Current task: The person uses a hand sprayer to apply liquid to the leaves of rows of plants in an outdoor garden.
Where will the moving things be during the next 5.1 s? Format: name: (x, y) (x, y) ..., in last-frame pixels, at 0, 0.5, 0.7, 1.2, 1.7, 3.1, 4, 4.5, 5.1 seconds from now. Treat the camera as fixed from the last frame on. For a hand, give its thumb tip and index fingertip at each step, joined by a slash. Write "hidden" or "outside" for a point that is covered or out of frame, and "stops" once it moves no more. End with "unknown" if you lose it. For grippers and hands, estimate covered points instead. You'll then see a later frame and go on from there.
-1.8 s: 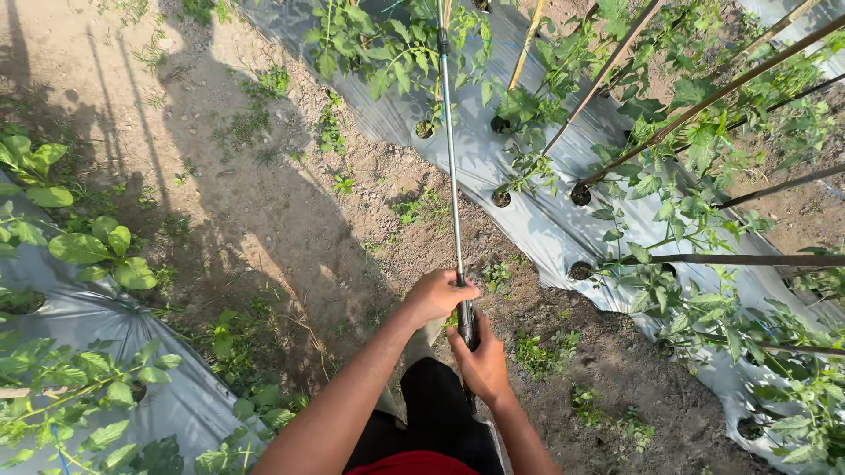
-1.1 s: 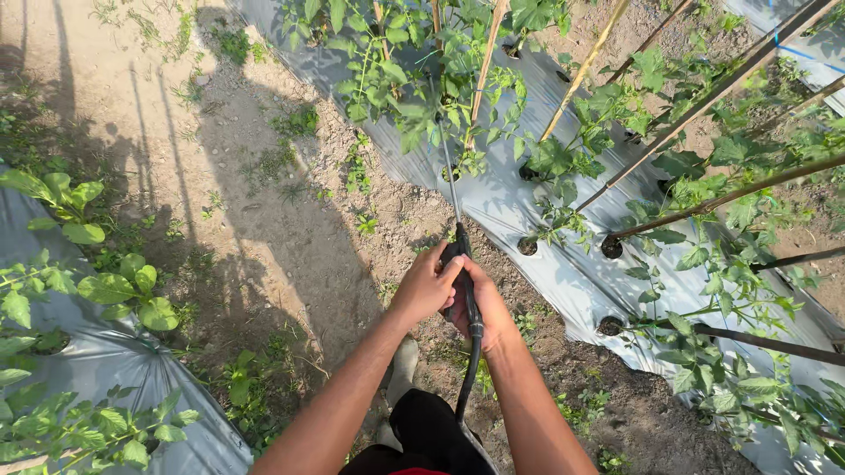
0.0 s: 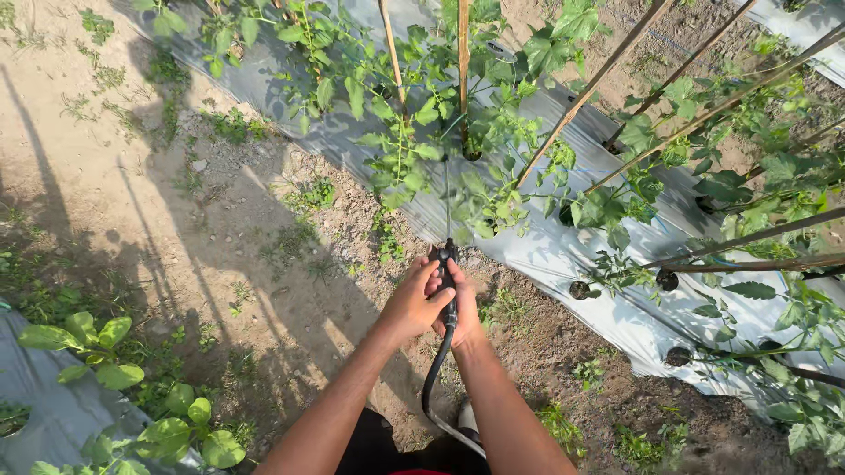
black-handled metal sprayer wand with hose: (449, 244) (426, 238) (429, 244) (448, 282) (493, 287) (518, 229) (455, 315) (345, 259) (306, 204)
left hand: (451, 292)/(435, 263) (423, 289)/(412, 262) (421, 288)/(411, 273) (439, 305)/(422, 305) (484, 318)/(459, 316) (504, 290)/(490, 256) (473, 324)/(457, 350) (368, 269)/(365, 287) (314, 229)/(310, 220)
right hand: (451, 260)/(431, 265) (426, 257)/(410, 264) (428, 269)/(411, 275) (448, 327)/(424, 322) (488, 331)/(473, 334) (515, 238)/(489, 229) (452, 393)/(419, 380) (342, 328)/(332, 329) (310, 245)/(300, 261)

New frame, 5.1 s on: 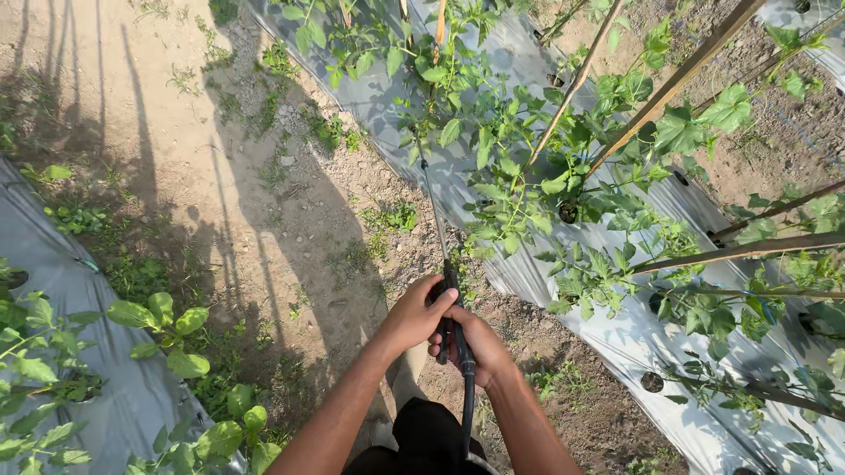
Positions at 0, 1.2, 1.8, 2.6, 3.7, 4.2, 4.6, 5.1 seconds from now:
black-handled metal sprayer wand with hose: (448, 263) (397, 215) (387, 198) (383, 218) (350, 203) (356, 220) (383, 254) (418, 281)
left hand: (454, 291)/(440, 275) (403, 247)/(408, 243) (389, 230)/(397, 226) (382, 255)/(394, 251) (341, 226)/(348, 213) (350, 245)/(350, 232) (387, 271)/(374, 264) (417, 294)/(409, 288)
right hand: (446, 307)/(433, 320) (379, 259)/(412, 256) (367, 240)/(405, 236) (354, 259)/(399, 256) (338, 225)/(318, 219) (347, 245)/(322, 242) (371, 288)/(344, 287) (389, 315)/(380, 321)

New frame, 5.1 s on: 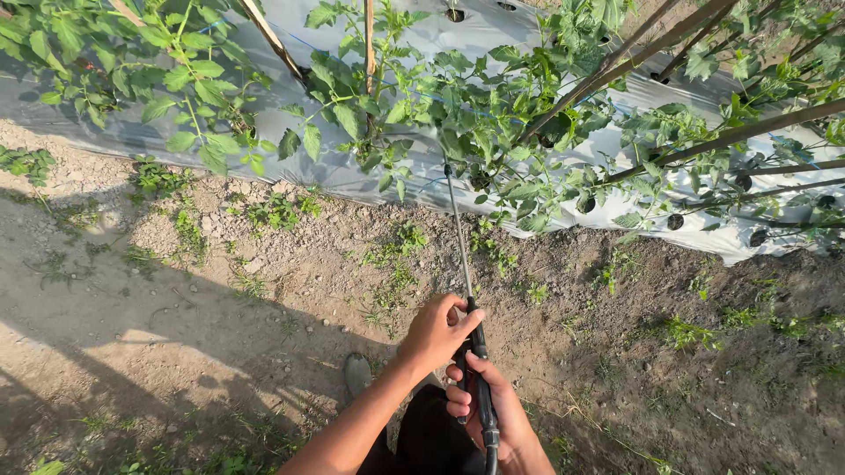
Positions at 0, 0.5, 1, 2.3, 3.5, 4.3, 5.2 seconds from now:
black-handled metal sprayer wand with hose: (471, 301) (471, 289) (468, 278) (459, 269) (412, 164) (410, 169) (402, 149)
left hand: (481, 315)/(464, 311) (481, 311)/(464, 300) (477, 300)/(458, 283) (467, 303)/(457, 281) (402, 218)/(394, 207) (383, 234)/(377, 229) (383, 238)/(377, 233)
right hand: (474, 355)/(467, 365) (461, 348)/(456, 353) (470, 320)/(464, 330) (453, 323)/(469, 302) (395, 222)/(417, 220) (388, 206)/(400, 215) (396, 187)/(395, 199)

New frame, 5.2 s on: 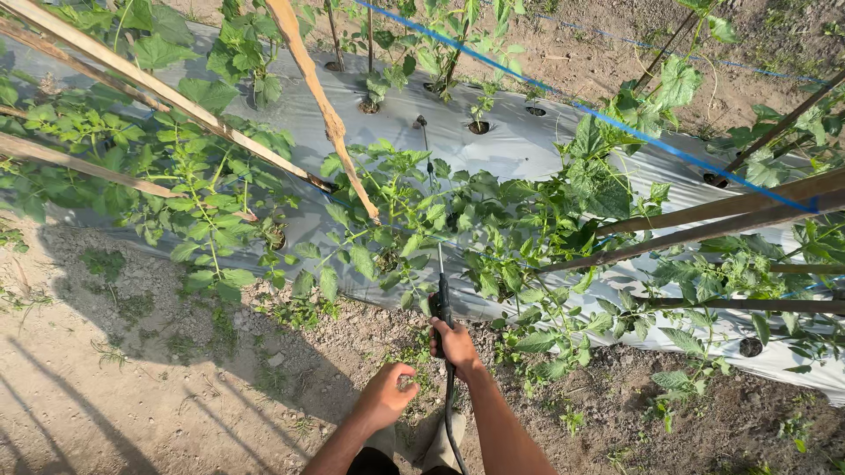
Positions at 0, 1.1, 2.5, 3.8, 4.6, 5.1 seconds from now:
black-handled metal sprayer wand with hose: (442, 277) (440, 232) (422, 235) (483, 344) outside outside
left hand: (416, 385)/(410, 374) (410, 364)/(398, 340) (428, 349)/(408, 296) (496, 382)/(483, 369) outside outside
right hand: (432, 320)/(431, 331) (429, 271)/(416, 271) (418, 272)/(405, 275) (496, 417)/(496, 425) outside outside

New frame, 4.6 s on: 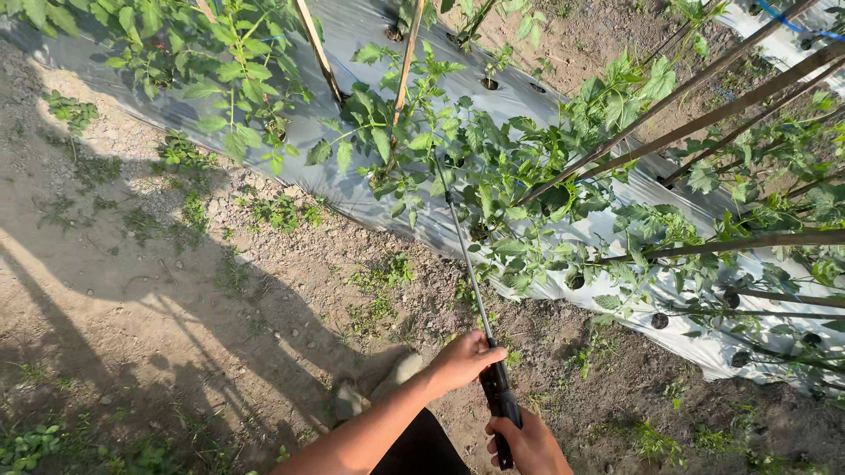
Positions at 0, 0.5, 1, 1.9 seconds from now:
black-handled metal sprayer wand with hose: (491, 342) (477, 360) (499, 374) (406, 253)
left hand: (504, 353)/(494, 354) (487, 379)/(476, 380) (514, 405)/(498, 403) (416, 264)/(418, 264)
right hand: (496, 419)/(494, 427) (488, 444)/(495, 448) (498, 435)/(502, 422) (427, 338)/(444, 320)

